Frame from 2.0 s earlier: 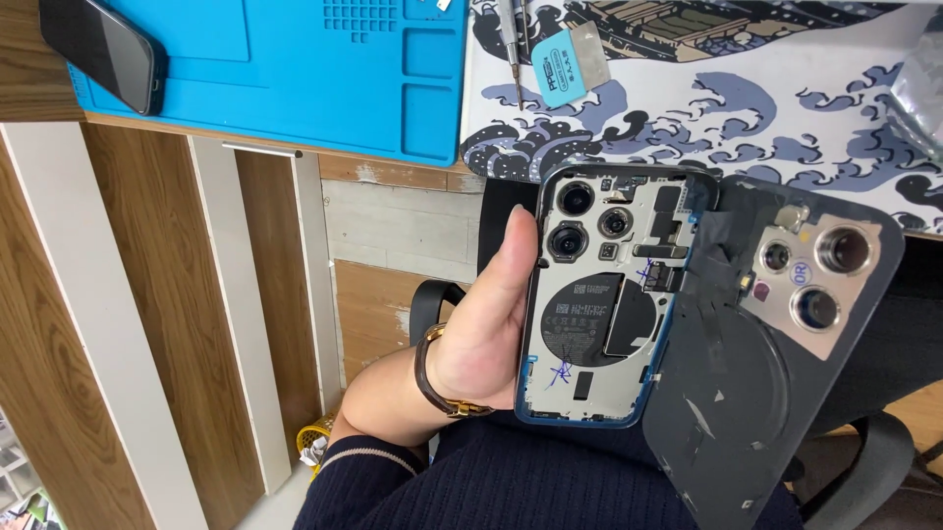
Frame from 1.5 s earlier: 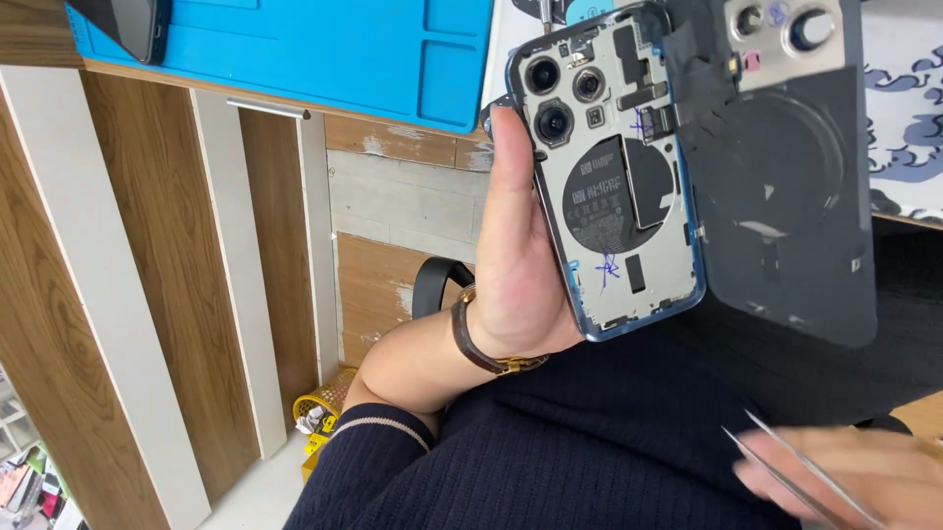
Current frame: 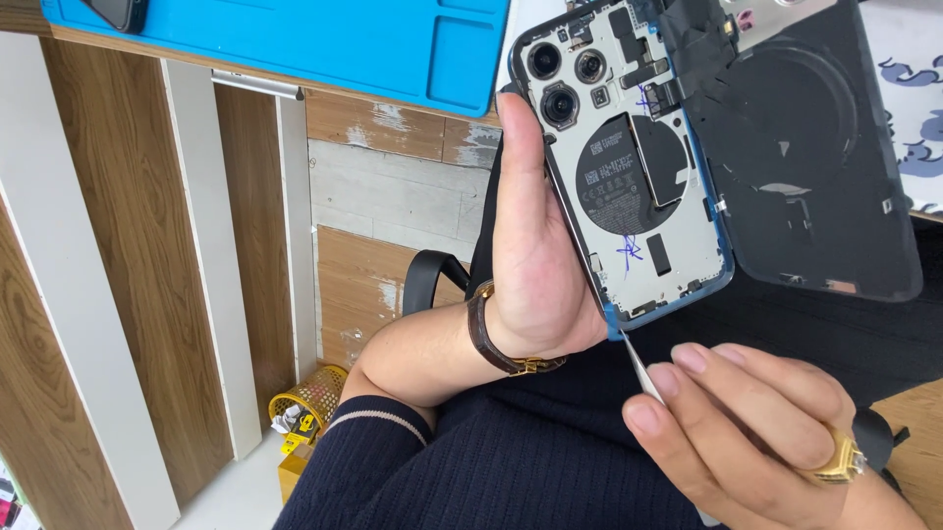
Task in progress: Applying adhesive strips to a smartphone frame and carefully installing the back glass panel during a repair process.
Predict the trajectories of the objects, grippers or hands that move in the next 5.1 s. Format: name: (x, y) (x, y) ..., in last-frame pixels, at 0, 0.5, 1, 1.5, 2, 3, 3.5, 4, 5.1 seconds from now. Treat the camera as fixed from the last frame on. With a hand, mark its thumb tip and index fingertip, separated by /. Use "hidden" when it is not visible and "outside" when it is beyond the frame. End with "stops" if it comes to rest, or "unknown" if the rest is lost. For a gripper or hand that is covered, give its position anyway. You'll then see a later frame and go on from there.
dark blue smartphone with back glass panel: (625, 165) (609, 156) (612, 151) (648, 173) (735, 248) (819, 203) (893, 210) (851, 275) (757, 343)
metal tweezers: (645, 380) (791, 461) (861, 470) outside outside outside outside hidden outside
blue adhesive liner strip: (648, 317) (714, 367) (748, 358) (817, 389) (928, 401) outside outside hidden hidden
left hand: (503, 104)/(635, 36) (482, 92)/(628, 14) (568, 103)/outside (513, 173)/outside (582, 303)/(881, 47) (846, 246)/(854, 32) outside/(907, 54) (924, 401)/(941, 188) (748, 440)/(852, 318)
right hand: (655, 387)/(639, 402) (775, 462)/(795, 491) (839, 474)/(878, 500) outside outside unknown

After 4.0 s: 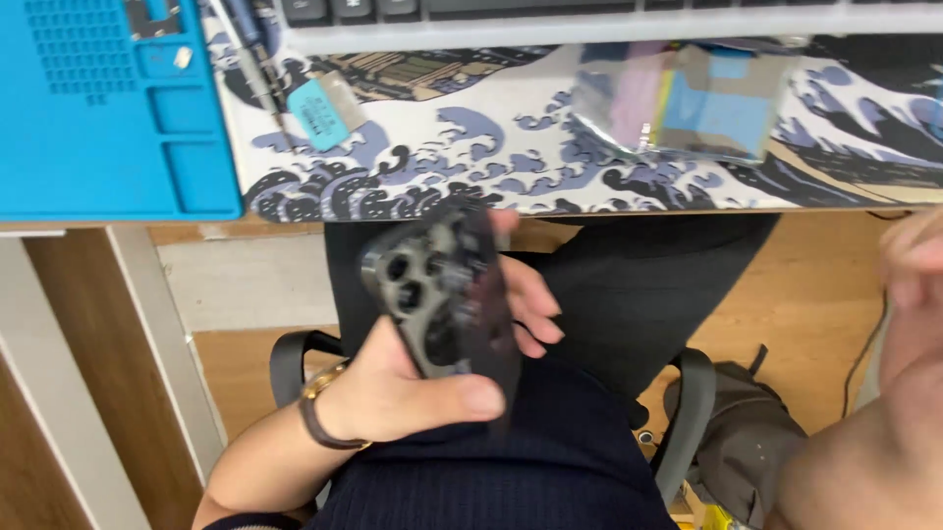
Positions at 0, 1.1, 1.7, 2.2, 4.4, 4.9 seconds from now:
dark blue smartphone with back glass panel: (449, 306) (478, 360) (351, 332) (300, 362) (466, 401) (471, 403)
metal tweezers: hidden (707, 377) (523, 399) (519, 487) hidden hidden
left hand: (495, 392)/(507, 220) (478, 449)/(541, 315) (383, 395)/(333, 225) (131, 388)/(302, 250) (394, 297)/(585, 379) (402, 296)/(582, 387)
right hand: outside/(900, 267) (776, 379)/(686, 364) (434, 399)/(486, 317) (477, 428)/(465, 392) unknown

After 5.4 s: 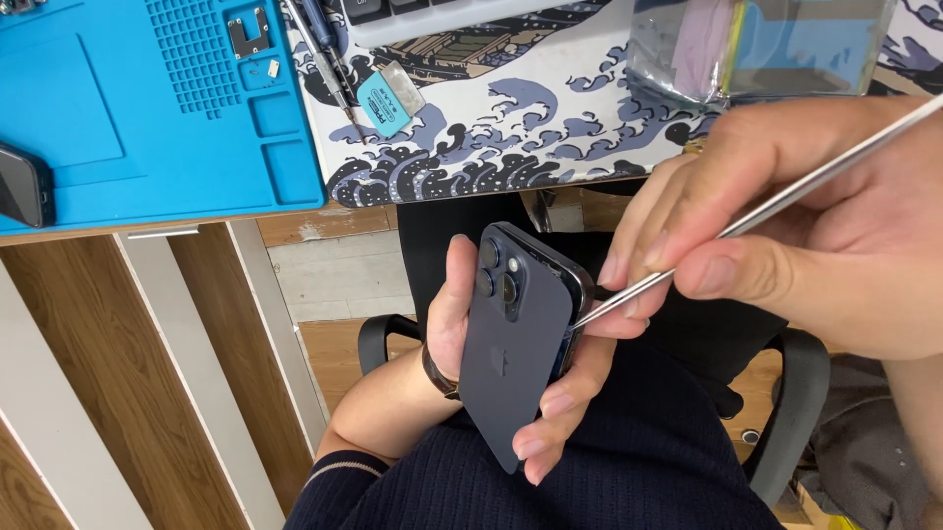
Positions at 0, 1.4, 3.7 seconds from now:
dark blue smartphone with back glass panel: (519, 342) (539, 325) (285, 261)
metal tweezers: (766, 209) (675, 454) hidden
blue adhesive liner strip: (567, 342) (576, 416) hidden
left hand: (453, 247)/(640, 327) (473, 230)/(596, 297) (184, 247)/(277, 136)
right hand: (683, 272)/(663, 252) (729, 478)/(706, 452) unknown

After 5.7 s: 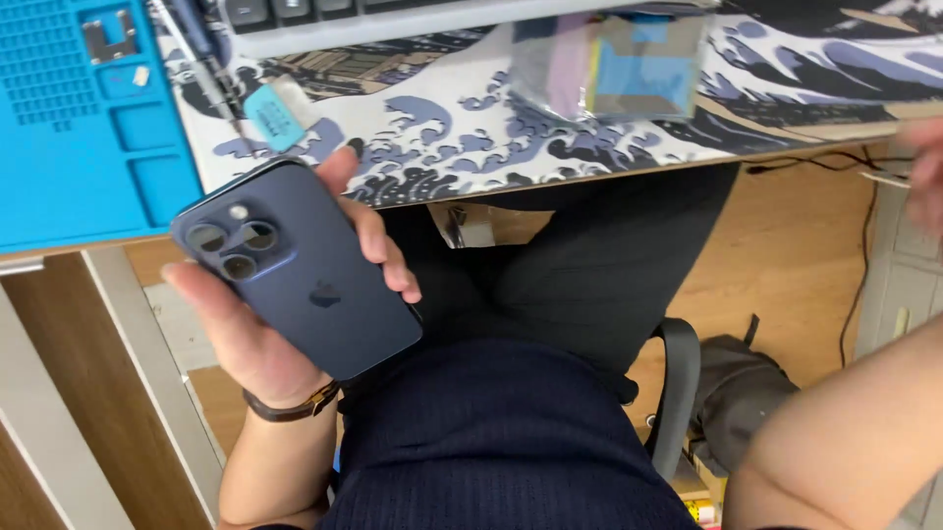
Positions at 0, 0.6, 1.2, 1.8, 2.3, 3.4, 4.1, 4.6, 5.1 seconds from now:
dark blue smartphone with back glass panel: (302, 272) (313, 269) (327, 257) (336, 245) (351, 242) (355, 243) (354, 268) (356, 276) (357, 266)
left hand: (174, 271)/(350, 157) (221, 302)/(369, 195) (235, 305)/(334, 194) (233, 229)/(326, 165) (249, 217)/(344, 159) (259, 216)/(353, 162) (249, 346)/(386, 234) (268, 370)/(358, 210) (353, 276)/(370, 205)
right hand: (862, 213)/(851, 211) (524, 302)/(537, 227) (395, 347)/(387, 276) (464, 361)/(458, 259) (479, 354)/(474, 254) (471, 371)/(464, 274) (400, 340)/(387, 293) (395, 329)/(385, 291) (413, 268)/(389, 263)

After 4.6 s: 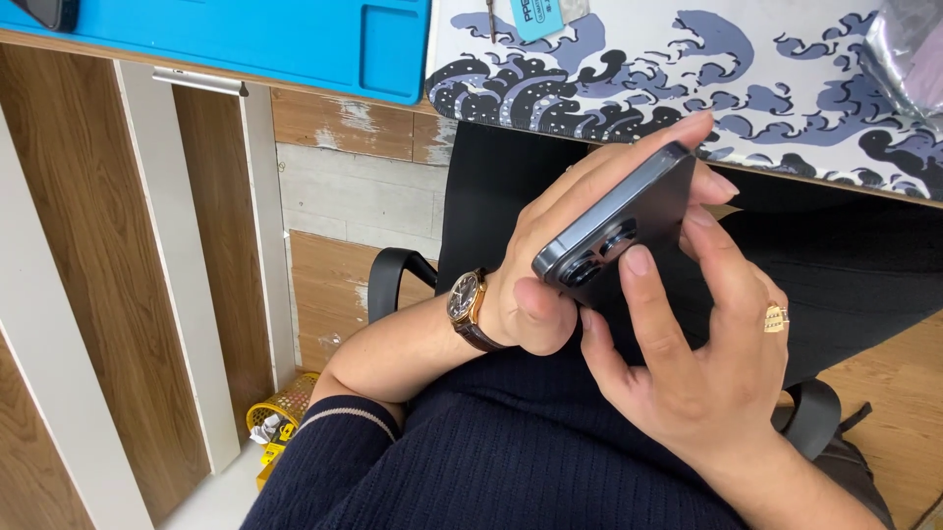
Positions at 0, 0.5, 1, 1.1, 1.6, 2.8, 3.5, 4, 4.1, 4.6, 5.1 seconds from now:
dark blue smartphone with back glass panel: (619, 225) (620, 213) (631, 227) (630, 226) (693, 266) (672, 249) (708, 252) (758, 242) (774, 230) (772, 205) (764, 202)
left hand: (527, 306)/(683, 146) (655, 230)/(707, 145) (591, 246)/(616, 187) (596, 248)/(630, 199) (679, 283)/(718, 222) (714, 275)/(698, 232) (681, 212)/(650, 185) (696, 228)/(681, 140) (701, 253)/(693, 135) (705, 234)/(679, 126) (694, 230)/(670, 125)
right hand: (592, 294)/(636, 255) (658, 236)/(645, 221) (653, 261)/(632, 225) (646, 276)/(653, 230) (714, 292)/(717, 249) (715, 276)/(708, 260) (733, 282)/(733, 242) (831, 255)/(822, 226) (888, 238)/(855, 209) (757, 271)/(745, 269) (780, 275)/(774, 202)

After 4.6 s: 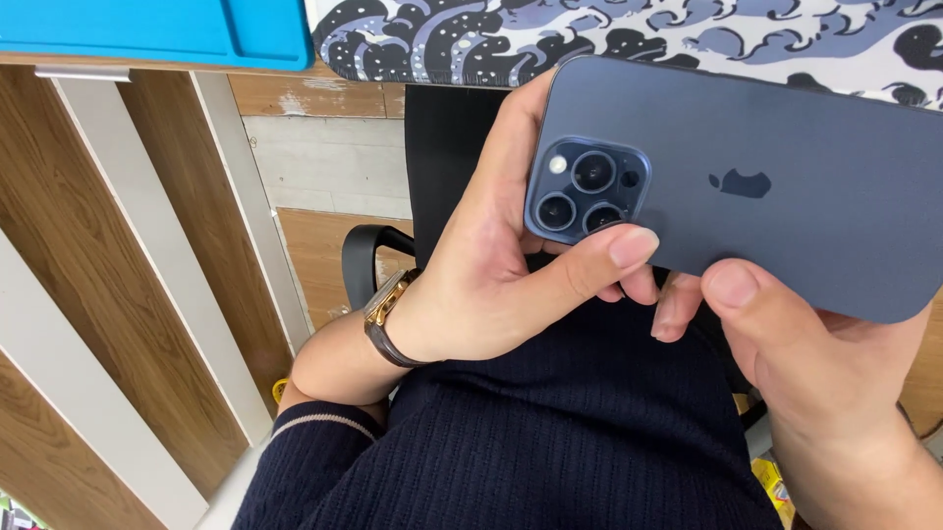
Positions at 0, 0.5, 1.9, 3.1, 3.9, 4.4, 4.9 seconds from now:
dark blue smartphone with back glass panel: (737, 184) (723, 183) (626, 306) (487, 273) (389, 266) (256, 213) (257, 214)
left hand: (640, 240)/(604, 80) (625, 237)/(588, 82) (617, 374)/(640, 230) (560, 326)/(441, 229) (439, 310)/(311, 250) (294, 218)/(217, 190) (313, 228)/(212, 191)
right hand: (722, 271)/(710, 262) (748, 283)/(746, 169) (662, 347)/(656, 378) (566, 337)/(579, 335) (457, 310)/(463, 298) unknown

